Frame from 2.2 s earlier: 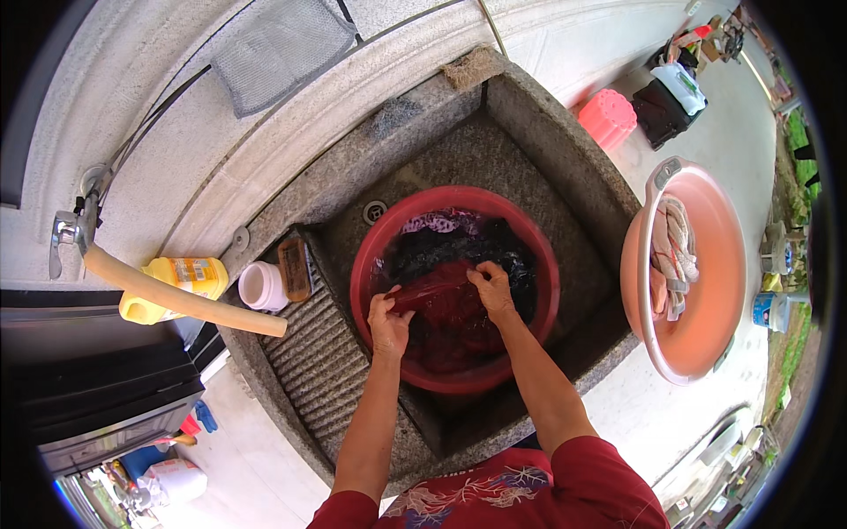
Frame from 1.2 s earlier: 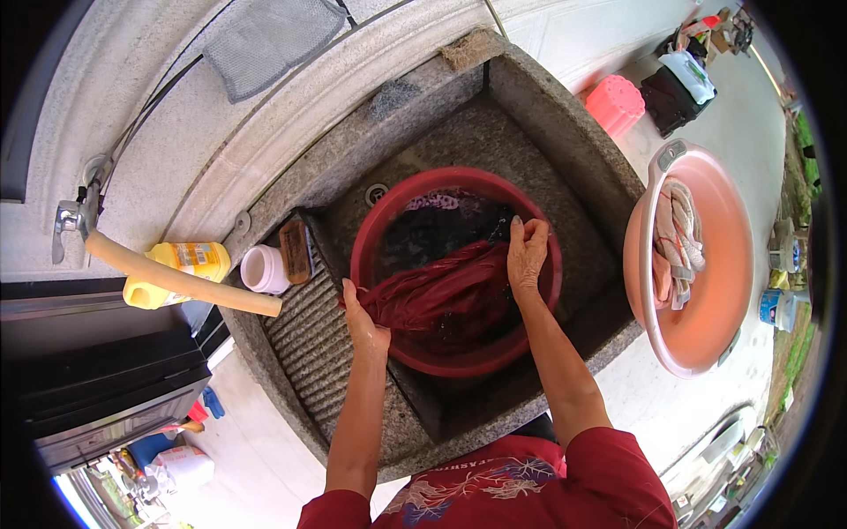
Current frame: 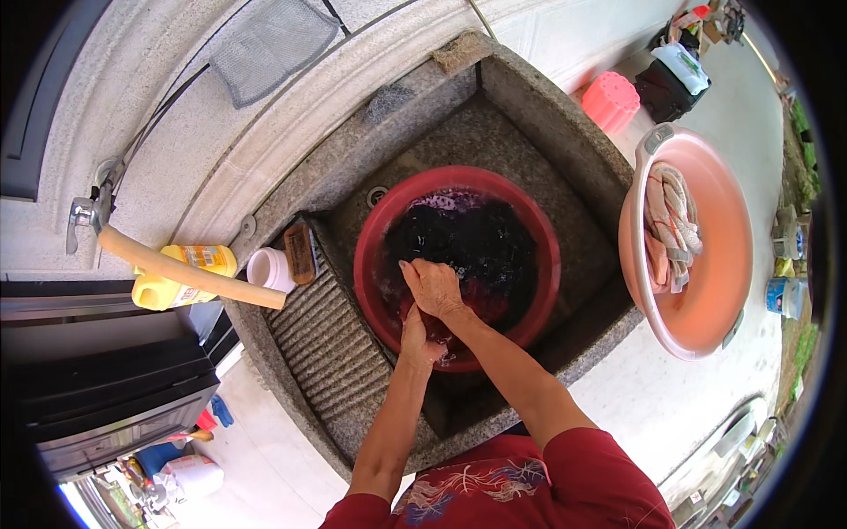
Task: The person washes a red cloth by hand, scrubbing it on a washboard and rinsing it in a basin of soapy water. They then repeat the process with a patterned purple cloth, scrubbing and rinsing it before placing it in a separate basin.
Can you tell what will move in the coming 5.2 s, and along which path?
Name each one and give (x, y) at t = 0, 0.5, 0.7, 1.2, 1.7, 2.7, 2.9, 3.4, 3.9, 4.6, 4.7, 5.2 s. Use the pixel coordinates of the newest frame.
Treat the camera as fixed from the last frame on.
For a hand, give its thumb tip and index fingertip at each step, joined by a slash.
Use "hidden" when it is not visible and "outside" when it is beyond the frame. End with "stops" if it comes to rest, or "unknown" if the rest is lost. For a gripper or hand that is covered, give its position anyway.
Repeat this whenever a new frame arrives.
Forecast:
red cloth: (450, 324) (418, 282) (437, 282) (438, 297) (408, 283) (434, 268) (437, 268) (432, 275) (436, 264) (451, 252) (449, 245) (378, 282)
left hand: (412, 295)/(428, 292) (355, 282)/(357, 277) (396, 276)/(373, 274) (410, 285)/(390, 282) (312, 279)/(308, 267) (442, 324)/(438, 307) (440, 327)/(428, 305) (292, 324)/(272, 317) (397, 285)/(385, 281) (450, 296)/(423, 278) (459, 296)/(424, 267) (345, 285)/(334, 258)
right hand: (398, 274)/(414, 284) (503, 198)/(506, 214) (481, 230)/(493, 222) (460, 266)/(462, 245) (508, 212)/(510, 207) (474, 300)/(473, 284) (481, 292)/(476, 275) (569, 157)/(566, 132) (473, 256)/(473, 247) (465, 270)/(465, 266) (449, 282)/(448, 277) (444, 276)/(425, 259)

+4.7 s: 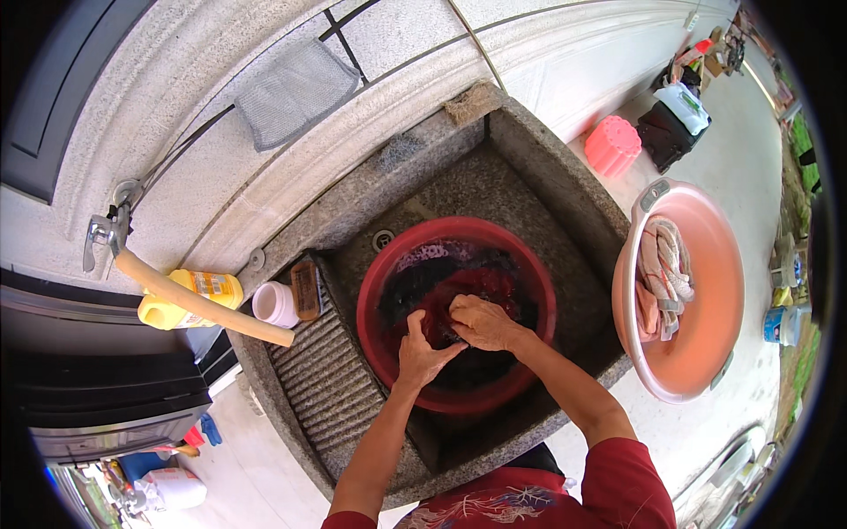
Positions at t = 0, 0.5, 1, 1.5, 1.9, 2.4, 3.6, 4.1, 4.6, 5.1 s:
red cloth: (457, 294) (389, 328) (422, 337) (448, 320) (430, 330) (422, 329) (437, 316) (414, 324) (413, 341) (410, 358)
left hand: (462, 342)/(431, 312) (361, 331)/(353, 305) (373, 329)/(346, 307) (439, 365)/(431, 332) (389, 328)/(415, 326) (376, 325)/(409, 309) (436, 340)/(428, 316) (380, 330)/(410, 323) (361, 337)/(394, 322) (378, 345)/(402, 328)
right hand: (454, 328)/(453, 323) (451, 324)/(433, 306) (478, 354)/(495, 283) (464, 322)/(451, 297) (420, 389)/(406, 380) (354, 359)/(357, 334) (461, 317)/(452, 292) (417, 355)/(414, 328) (357, 380)/(376, 371) (365, 394)/(387, 384)

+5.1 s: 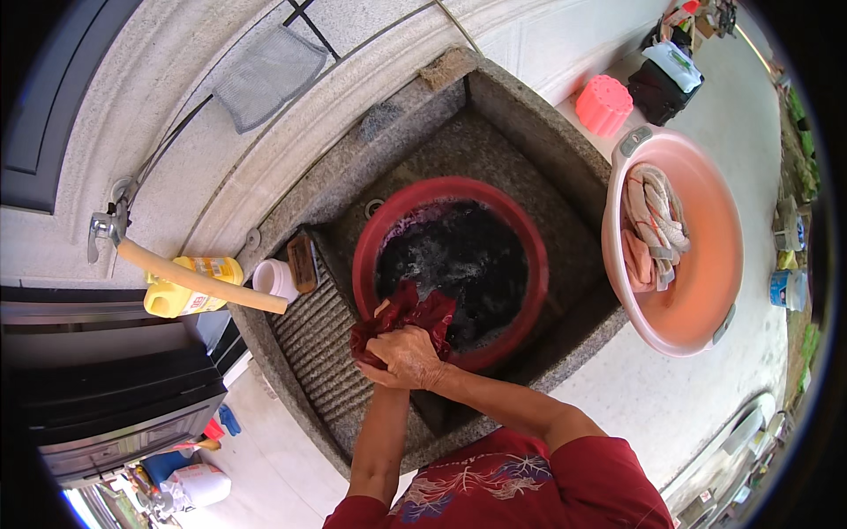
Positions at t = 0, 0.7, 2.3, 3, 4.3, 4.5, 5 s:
red cloth: (408, 317) (439, 265) (427, 280) (428, 271) (433, 274) (445, 274) (442, 290)
left hand: (377, 307)/(399, 289) (435, 298)/(421, 270) (385, 284)/(413, 268) (409, 294)/(415, 293) (408, 288)/(390, 287) (452, 301)/(426, 270) (438, 303)/(426, 279)
right hand: (364, 354)/(386, 344) (459, 267)/(464, 235) (429, 220)/(446, 227) (447, 276)/(439, 251) (450, 246)/(472, 221) (458, 267)/(466, 236) (455, 258)/(461, 243)

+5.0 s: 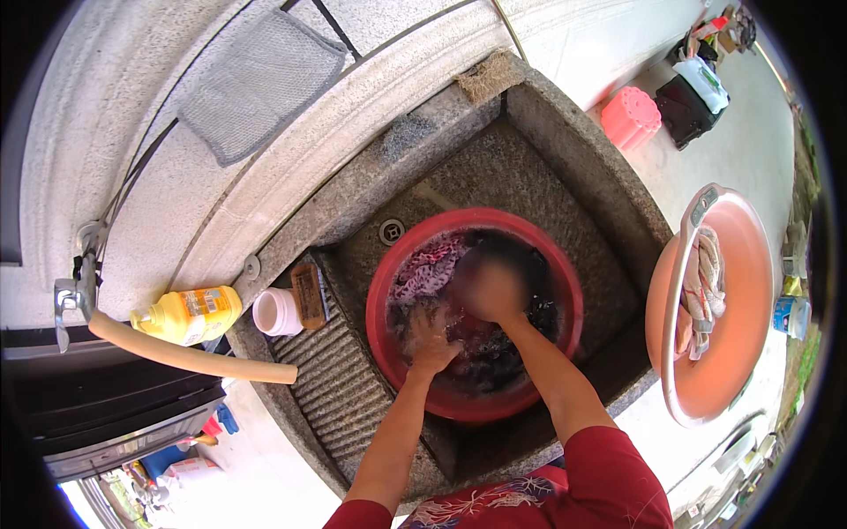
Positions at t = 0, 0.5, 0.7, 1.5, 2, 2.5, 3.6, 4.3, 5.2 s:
red cloth: (461, 321) (431, 396) (428, 377) (435, 375) (442, 364) (450, 407) (476, 380) (456, 390) (472, 444)
left hand: (456, 335)/(444, 308) (392, 340)/(454, 342) (382, 353)/(447, 351) (407, 356)/(417, 347) (407, 352)/(435, 335) (421, 352)/(442, 372) (481, 409)/(493, 390) (446, 384)/(461, 382) (500, 406)/(493, 390)
right hand: (476, 286)/(484, 270) (441, 401)/(414, 395) (432, 493)/(410, 491) (500, 382)/(494, 380) (500, 365)/(470, 383) (445, 440)/(446, 429) (474, 355)/(465, 361) (495, 329)/(429, 341) (444, 387)/(443, 376)

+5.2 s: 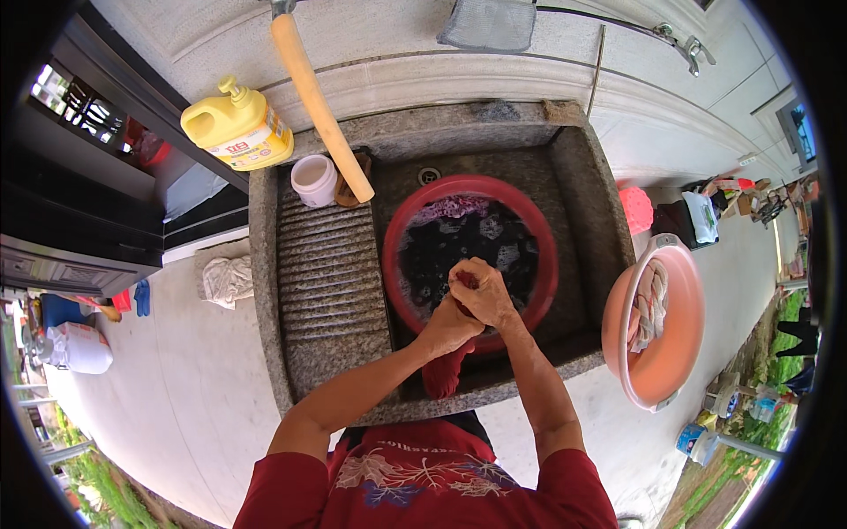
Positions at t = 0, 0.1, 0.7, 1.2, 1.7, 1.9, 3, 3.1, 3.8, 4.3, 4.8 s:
red cloth: (447, 354) (440, 356) (429, 304) (381, 338) (449, 341) (456, 314) (478, 308) (468, 306) (727, 304) (656, 329) (651, 329)
left hand: (485, 324)/(479, 313) (479, 326)/(470, 311) (391, 286)/(406, 274) (373, 293)/(392, 290) (455, 372)/(454, 370) (485, 401)/(488, 407) (449, 318)/(441, 297) (404, 272)/(395, 250) (447, 315)/(445, 312) (443, 319)/(440, 315) (445, 320)/(455, 293)
right hand: (450, 287)/(452, 279) (450, 287)/(451, 277) (421, 320)/(415, 301) (389, 410)/(362, 418) (462, 248)/(457, 246) (448, 249)/(445, 245) (493, 274)/(504, 259) (484, 313)/(503, 273) (713, 302)/(754, 306) (625, 329)/(629, 312) (527, 263)/(532, 243)

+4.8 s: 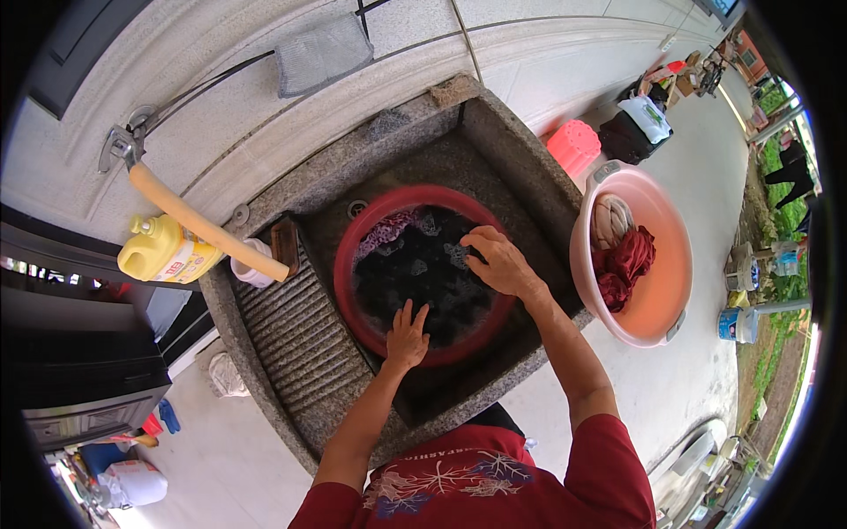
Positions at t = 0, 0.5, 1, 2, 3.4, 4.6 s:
purple patterned cloth: (386, 231) (382, 244) (416, 249) (417, 284) (428, 303) (398, 253)
left hand: (426, 337)/(423, 308) (431, 355)/(428, 343) (391, 285)/(403, 288) (375, 288)/(392, 285) (386, 302)/(379, 305) (327, 271)/(318, 286)
right hand: (469, 259)/(466, 237) (404, 254)/(404, 228) (419, 279)/(412, 269) (445, 240)/(453, 244) (455, 280)/(456, 273) (464, 187)/(468, 186)

